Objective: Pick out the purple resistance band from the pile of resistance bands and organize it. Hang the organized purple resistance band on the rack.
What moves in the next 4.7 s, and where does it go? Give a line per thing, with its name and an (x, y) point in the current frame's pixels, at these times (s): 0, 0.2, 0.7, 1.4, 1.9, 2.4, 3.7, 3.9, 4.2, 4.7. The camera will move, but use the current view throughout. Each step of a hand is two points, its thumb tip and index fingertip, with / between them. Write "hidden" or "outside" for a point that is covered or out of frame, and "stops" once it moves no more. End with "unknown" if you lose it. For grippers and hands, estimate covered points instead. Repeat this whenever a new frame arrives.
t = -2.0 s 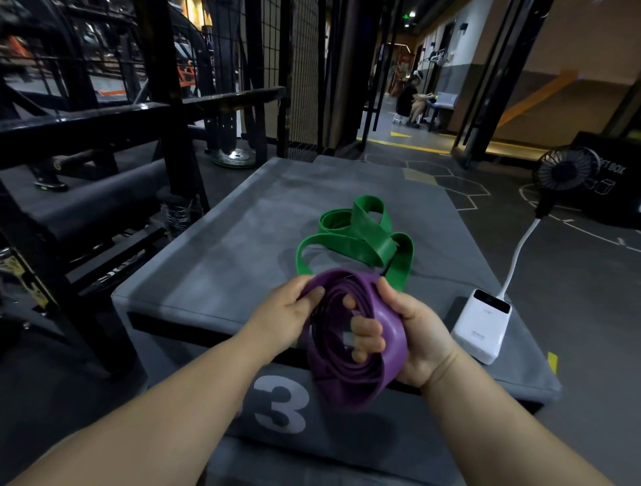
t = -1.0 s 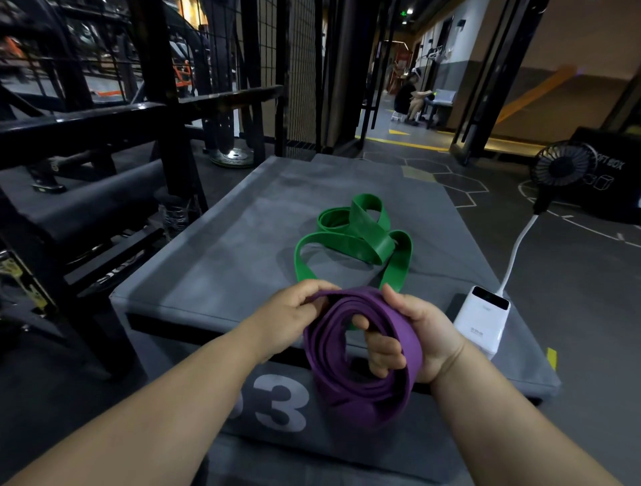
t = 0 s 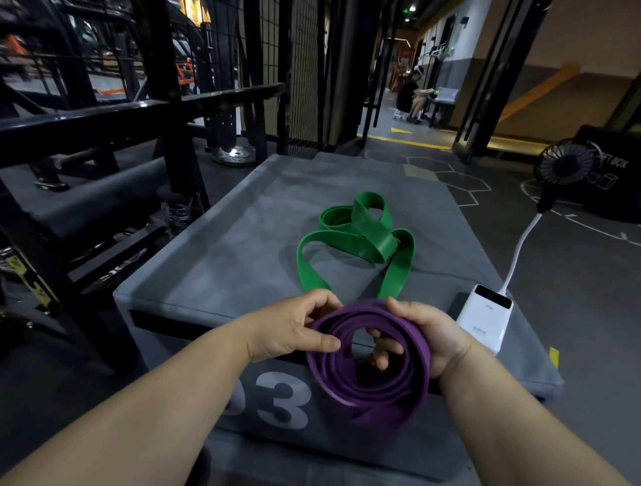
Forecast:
purple resistance band: (369, 363) (362, 375) (346, 357) (210, 294) outside outside outside outside outside outside
left hand: (342, 346)/(348, 318) (354, 354)/(358, 310) (348, 325)/(339, 311) (196, 229)/(187, 236) outside outside outside outside outside outside
right hand: (384, 307)/(371, 339) (370, 320)/(355, 348) (358, 301)/(337, 327) (195, 281)/(198, 254) outside outside outside outside outside outside

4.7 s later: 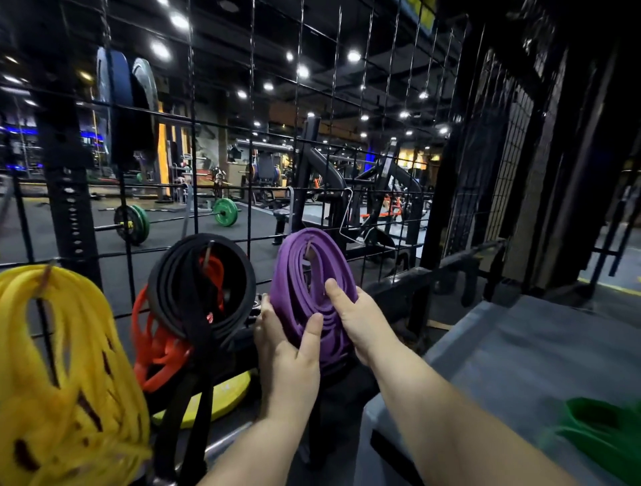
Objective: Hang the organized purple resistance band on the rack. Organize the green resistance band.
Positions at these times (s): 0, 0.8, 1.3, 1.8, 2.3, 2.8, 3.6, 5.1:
purple resistance band: (314, 297) (305, 281) hidden hidden hidden hidden hidden hidden
green resistance band: (603, 433) (603, 433) (603, 433) (603, 433) outside outside outside outside
left hand: (314, 313)/(265, 292) (378, 375)/(369, 386) (586, 478)/(555, 478) (594, 427)/(538, 408) (618, 436)/(586, 423) (603, 479)/outside outside outside
right hand: (320, 279)/(319, 287) (421, 362)/(404, 382) outside outside (632, 458)/outside outside outside outside

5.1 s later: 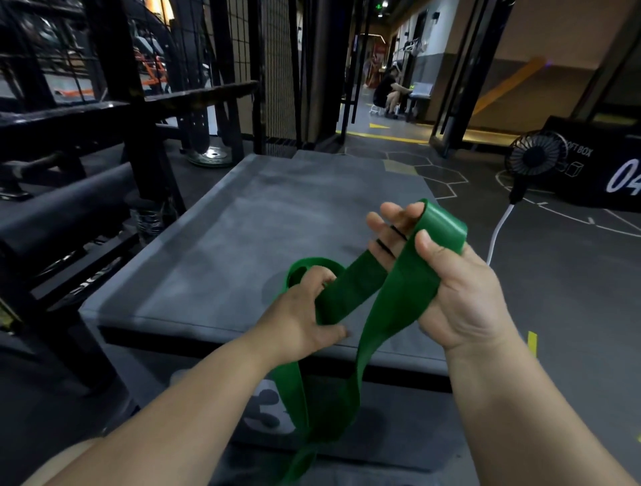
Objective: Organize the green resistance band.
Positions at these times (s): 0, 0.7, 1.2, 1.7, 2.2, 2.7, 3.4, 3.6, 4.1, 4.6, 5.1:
green resistance band: (376, 311) (366, 333) (343, 331) (347, 333) (353, 332) (340, 364) (334, 364) (342, 353) (348, 340) (332, 336) (349, 337)
left hand: (356, 326)/(344, 286) (346, 308)/(351, 299) (342, 298)/(329, 285) (348, 302)/(324, 287) (328, 285)/(327, 299) (339, 322)/(342, 330) (350, 311)/(324, 289) (358, 349)/(331, 292) (326, 324)/(319, 302) (302, 302)/(312, 279) (322, 337)/(344, 312)
right hand: (408, 237)/(400, 219) (370, 278)/(365, 264) (348, 288)/(342, 284) (353, 334)/(345, 310) (388, 328)/(369, 296) (388, 324)/(333, 308) (360, 330)/(337, 318) (368, 313)/(350, 299) (384, 302)/(370, 283) (382, 347)/(351, 290) (366, 284)/(348, 304)

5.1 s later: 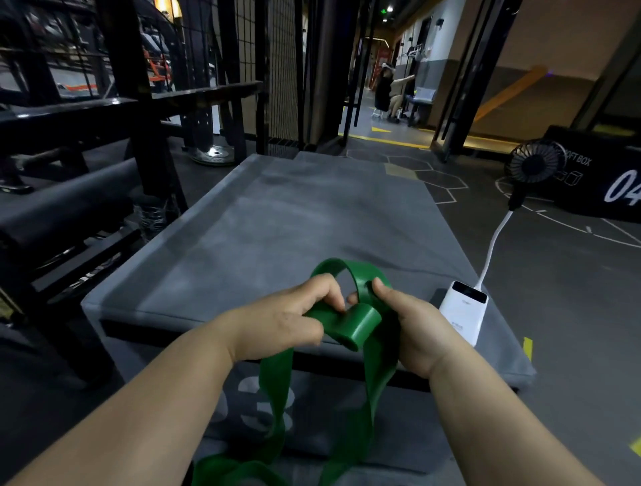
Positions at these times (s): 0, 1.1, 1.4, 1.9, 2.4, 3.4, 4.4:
green resistance band: (349, 336) (352, 369) (329, 370) (327, 388) (352, 346) (398, 302) (349, 348)
left hand: (321, 335)/(344, 311) (341, 394)/(373, 378) (356, 334)/(366, 308) (349, 299)/(349, 286) (355, 335)/(364, 305) (334, 347)/(327, 316) (345, 343)/(328, 300)
right hand: (365, 284)/(347, 303) (371, 278)/(353, 293) (368, 272)/(316, 299) (362, 333)/(332, 335) (385, 299)/(362, 273) (426, 271)/(435, 207) (343, 355)/(334, 321)

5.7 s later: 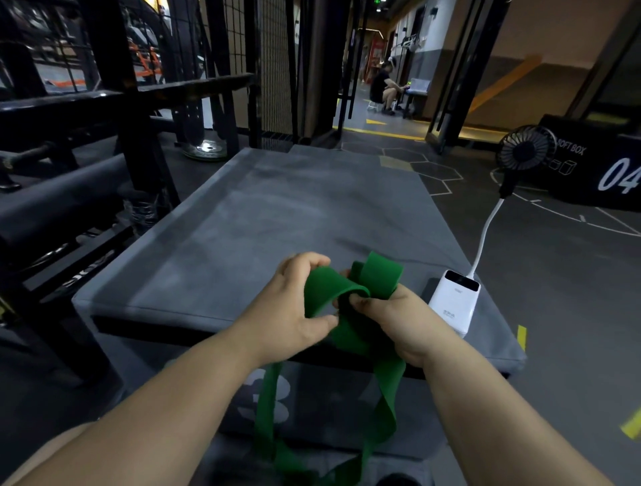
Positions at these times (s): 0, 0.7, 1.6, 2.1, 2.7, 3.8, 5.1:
green resistance band: (351, 326) (346, 363) (336, 385) (347, 372) (340, 366) (360, 354) (387, 296)
left hand: (338, 312)/(327, 260) (325, 297)/(324, 302) (352, 293)/(339, 304) (346, 348)/(352, 306) (348, 350)/(351, 297) (351, 309)/(366, 290) (354, 355)/(331, 335)
right hand: (350, 299)/(339, 283) (340, 358)/(325, 357) (346, 365)/(342, 381) (380, 331)/(352, 332) (373, 348)/(330, 324) (365, 307)/(322, 290) (424, 252)/(409, 200)

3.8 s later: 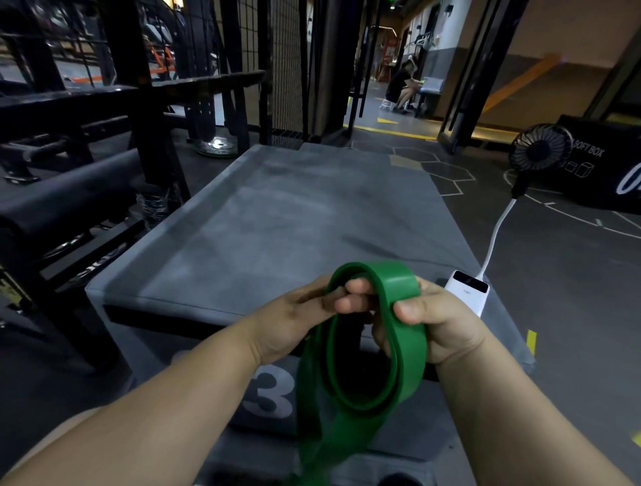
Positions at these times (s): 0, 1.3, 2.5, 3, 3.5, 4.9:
green resistance band: (363, 349) (392, 292) (352, 323) (366, 317) (358, 327) (322, 375)
left hand: (355, 302)/(371, 285) (357, 350)/(335, 330) (319, 311)/(313, 279) (342, 288)/(323, 287) (335, 283)/(331, 264) (347, 276)/(335, 285)
right hand: (370, 302)/(327, 283) (431, 248)/(416, 196) (340, 319)/(344, 251) (355, 294)/(355, 259) (371, 287)/(362, 273) (350, 384)/(320, 345)

